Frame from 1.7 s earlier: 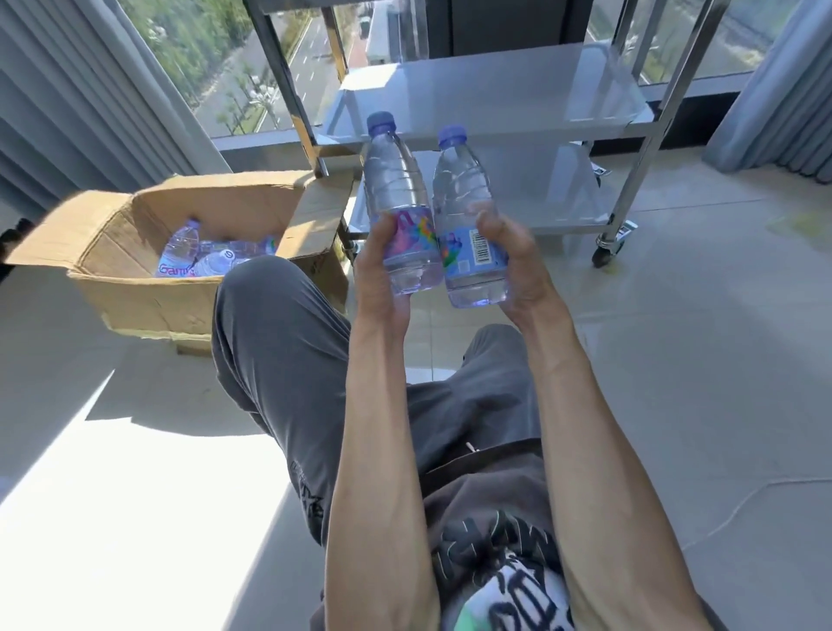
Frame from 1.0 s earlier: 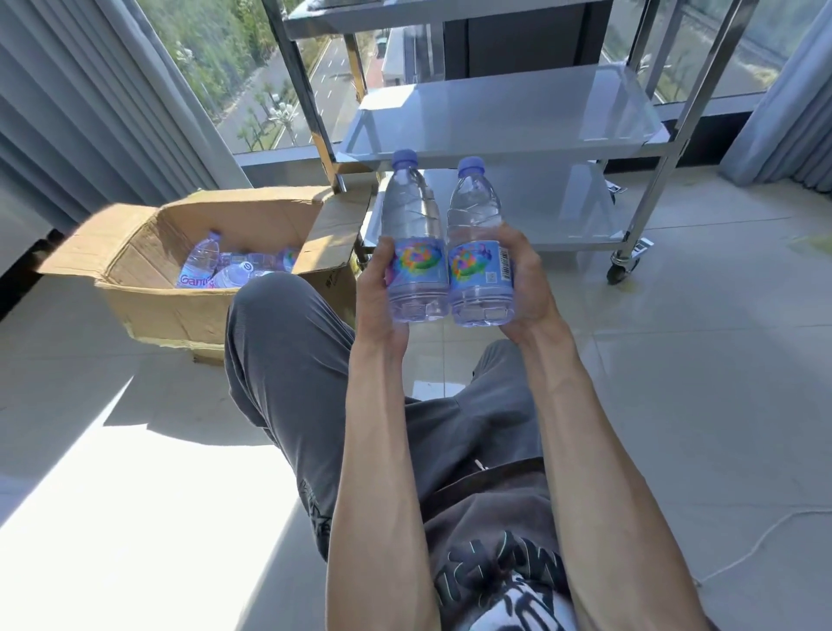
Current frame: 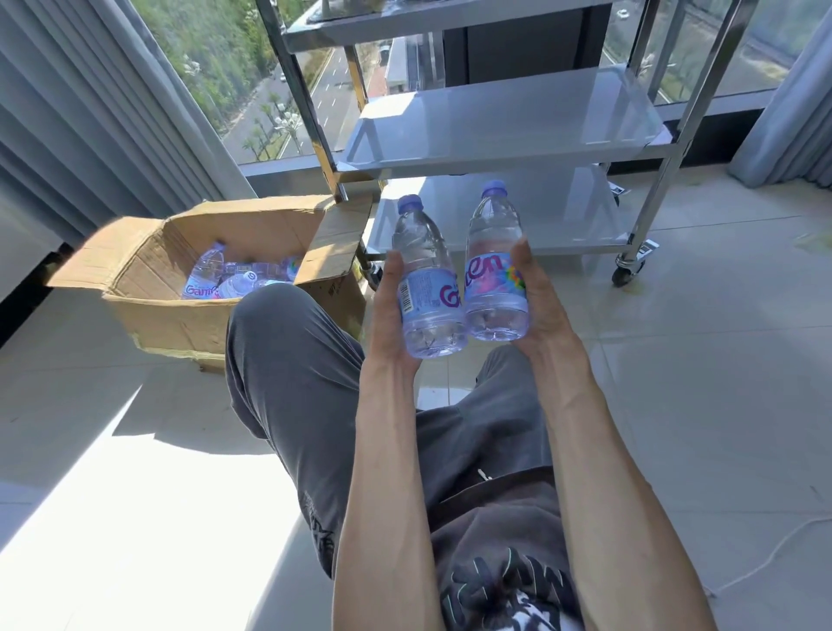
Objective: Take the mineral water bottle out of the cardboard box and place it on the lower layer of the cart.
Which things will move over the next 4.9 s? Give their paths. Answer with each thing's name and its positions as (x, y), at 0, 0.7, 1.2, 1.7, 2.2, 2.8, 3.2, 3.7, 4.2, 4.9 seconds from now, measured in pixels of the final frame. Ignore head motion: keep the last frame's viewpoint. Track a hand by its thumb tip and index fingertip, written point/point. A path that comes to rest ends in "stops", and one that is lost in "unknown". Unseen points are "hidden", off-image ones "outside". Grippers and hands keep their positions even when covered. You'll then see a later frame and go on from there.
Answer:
clear Ganten water bottle: (426, 280) (427, 273) (422, 285) (429, 229) (396, 116) (380, 97) (380, 99) (380, 92) (384, 92) (394, 98)
clear Ganten water bottle: (495, 265) (488, 258) (481, 266) (489, 245) (445, 139) (413, 95) (413, 96) (415, 89) (417, 92) (427, 101)
left hand: (418, 251)/(443, 256) (416, 245)/(444, 248) (414, 259)/(441, 260) (437, 207)/(438, 216) (404, 116)/(395, 116) (392, 97)/(378, 85) (391, 100)/(370, 95) (390, 104)/(367, 90) (400, 111)/(371, 89) (405, 109)/(377, 88)
right hand: (498, 235)/(467, 251) (485, 247)/(469, 255) (478, 243)/(457, 258) (492, 222)/(472, 239) (434, 133)/(447, 129) (402, 96)/(424, 72) (397, 104)/(420, 89) (400, 104)/(422, 91) (401, 112)/(424, 93) (413, 119)/(439, 101)

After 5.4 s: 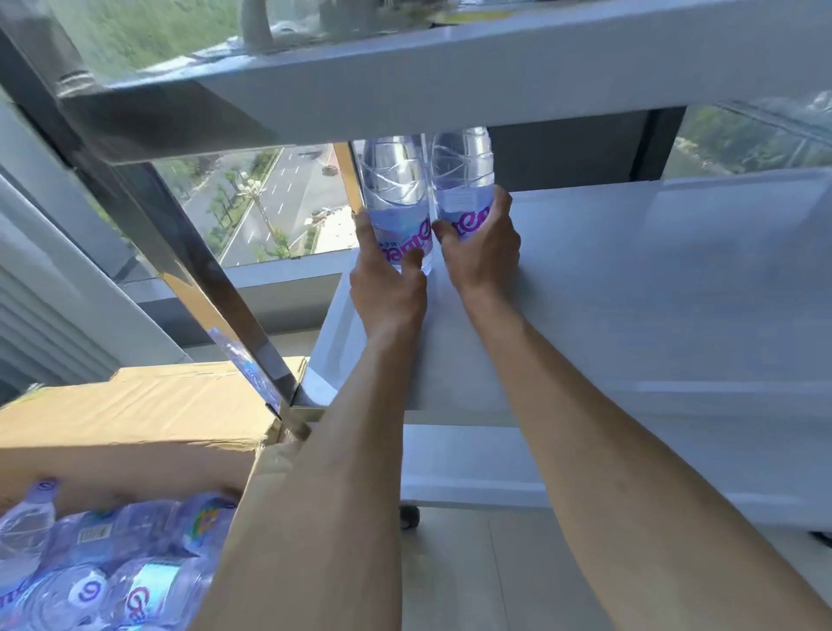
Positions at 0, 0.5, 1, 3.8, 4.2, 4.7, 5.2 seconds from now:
clear Ganten water bottle: (397, 202) (407, 193) (411, 185) (416, 211) stops
clear Ganten water bottle: (464, 186) (465, 189) (468, 179) (466, 205) stops
clear Ganten water bottle: hidden hidden hidden (226, 604) (146, 602) outside hidden
clear Ganten water bottle: (208, 524) (208, 524) (208, 524) (198, 528) (164, 519) outside hidden
left hand: (410, 248)/(361, 208) (418, 227)/(380, 192) (414, 228)/(389, 195) (203, 578)/(203, 618) (125, 572)/(140, 616) unknown
right hand: (437, 219)/(492, 191) (451, 235)/(503, 192) (461, 223)/(502, 197) (197, 544)/(210, 524) (98, 525)/(173, 483) unknown

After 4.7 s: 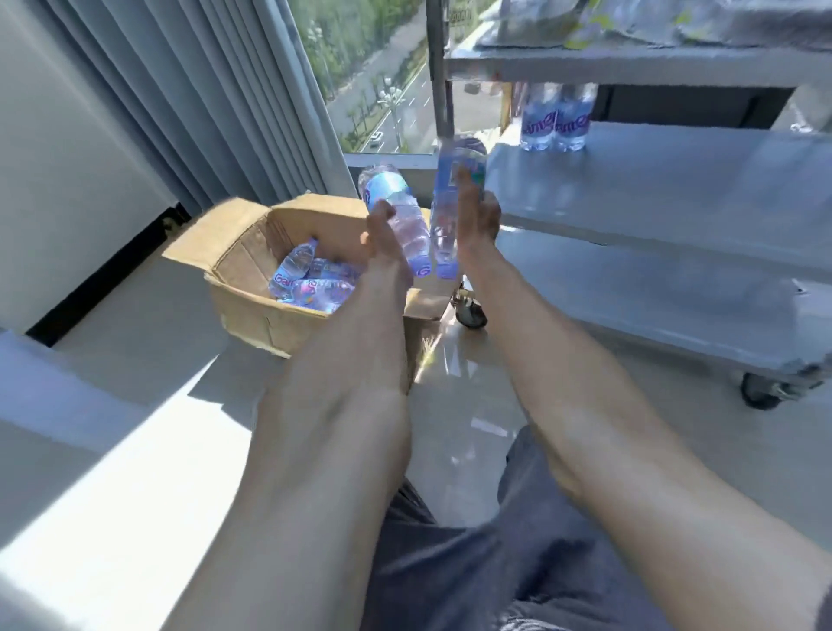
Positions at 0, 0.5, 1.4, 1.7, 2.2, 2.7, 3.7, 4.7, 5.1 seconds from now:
clear Ganten water bottle: (395, 219) (583, 341) (514, 332) (536, 321) (562, 307) (556, 321) (562, 348) (518, 138) (519, 132)
clear Ganten water bottle: (456, 206) (686, 374) (607, 356) (609, 325) (622, 309) (605, 323) (626, 356) (572, 164) (563, 141)
left hand: (397, 205)/(403, 218) (580, 317)/(590, 331) (478, 323)/(476, 316) (509, 329)/(498, 314) (541, 328)/(534, 321) (536, 326)/(553, 329) (531, 327)/(556, 335) (533, 143)/(508, 136) (534, 139)/(513, 120)
right hand: (457, 158)/(454, 193) (690, 342)/(698, 337) (647, 354)/(634, 350) (654, 337)/(614, 334) (660, 334)/(619, 323) (631, 337)/(571, 339) (627, 333)/(588, 343) (564, 166)/(572, 164) (559, 136)/(572, 127)

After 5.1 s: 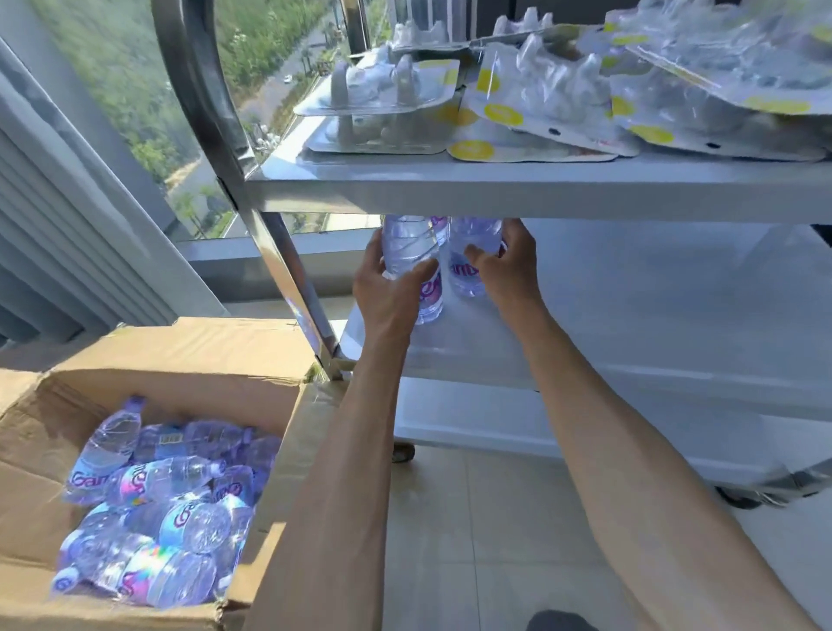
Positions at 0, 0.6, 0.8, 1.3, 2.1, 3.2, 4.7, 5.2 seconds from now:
clear Ganten water bottle: (412, 263) (422, 242) (423, 245) (422, 249) (429, 239) stops
clear Ganten water bottle: (473, 254) (481, 245) (480, 246) (471, 248) (477, 233) stops
clear Ganten water bottle: (189, 523) (189, 523) (189, 523) (189, 523) hidden (203, 485) outside outside
clear Ganten water bottle: hidden hidden hidden hidden hidden (255, 458) outside outside
left hand: (434, 264)/(398, 232) (442, 244)/(396, 212) (435, 264)/(406, 237) (418, 278)/(386, 247) (173, 525)/(164, 516) (203, 512)/(187, 475) outside outside
right hand: (468, 250)/(481, 233) (464, 255)/(504, 235) (461, 270)/(505, 239) (483, 280)/(496, 256) (247, 443)/(248, 427) (251, 468)/(263, 455) outside outside

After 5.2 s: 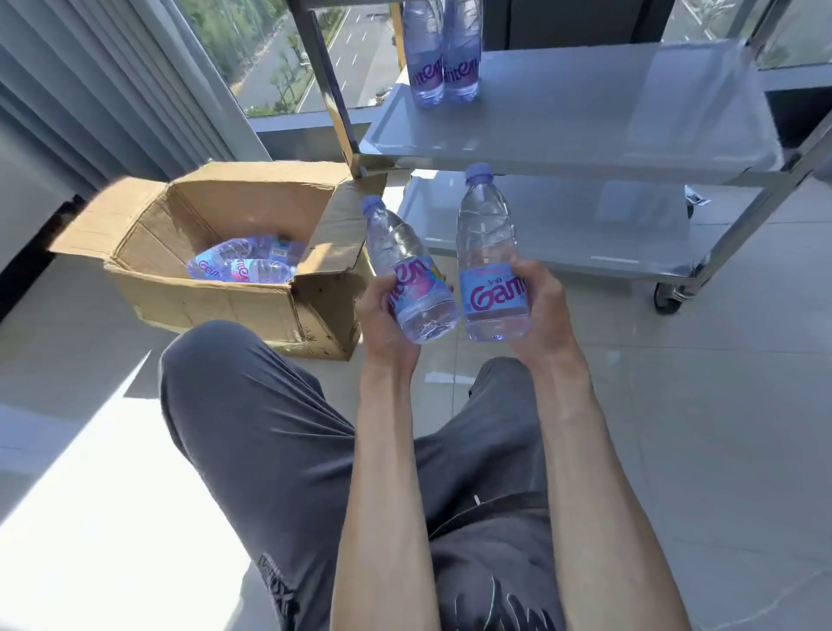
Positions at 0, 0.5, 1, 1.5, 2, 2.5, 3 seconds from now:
clear Ganten water bottle: (410, 273) (425, 236) (405, 130) (403, 71) (399, 75) (412, 71) (414, 74)
clear Ganten water bottle: (490, 256) (504, 229) (484, 157) (454, 71) (440, 61) (449, 68) (449, 70)
left hand: (404, 274)/(426, 268) (422, 236)/(438, 236) (420, 132)/(397, 149) (418, 85)/(406, 83) (411, 94)/(391, 79) (427, 85)/(399, 65) (424, 97)/(398, 76)
right hand: (505, 260)/(476, 266) (496, 232)/(489, 239) (470, 172)/(488, 173) (442, 103)/(471, 82) (431, 83)/(465, 52) (438, 99)/(474, 82) (449, 117)/(477, 93)

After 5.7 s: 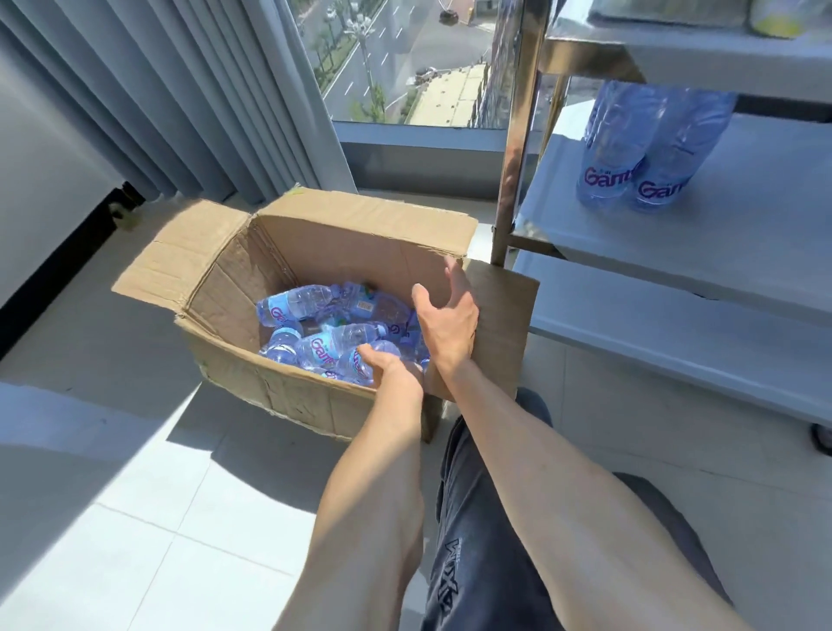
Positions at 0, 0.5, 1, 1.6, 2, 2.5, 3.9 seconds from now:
clear Ganten water bottle: hidden (399, 284) (523, 339) outside outside outside (730, 198)
right hand: (420, 286)/(447, 257) (481, 263)/(480, 266) (544, 250)/(542, 253) outside outside outside (643, 235)/(700, 189)

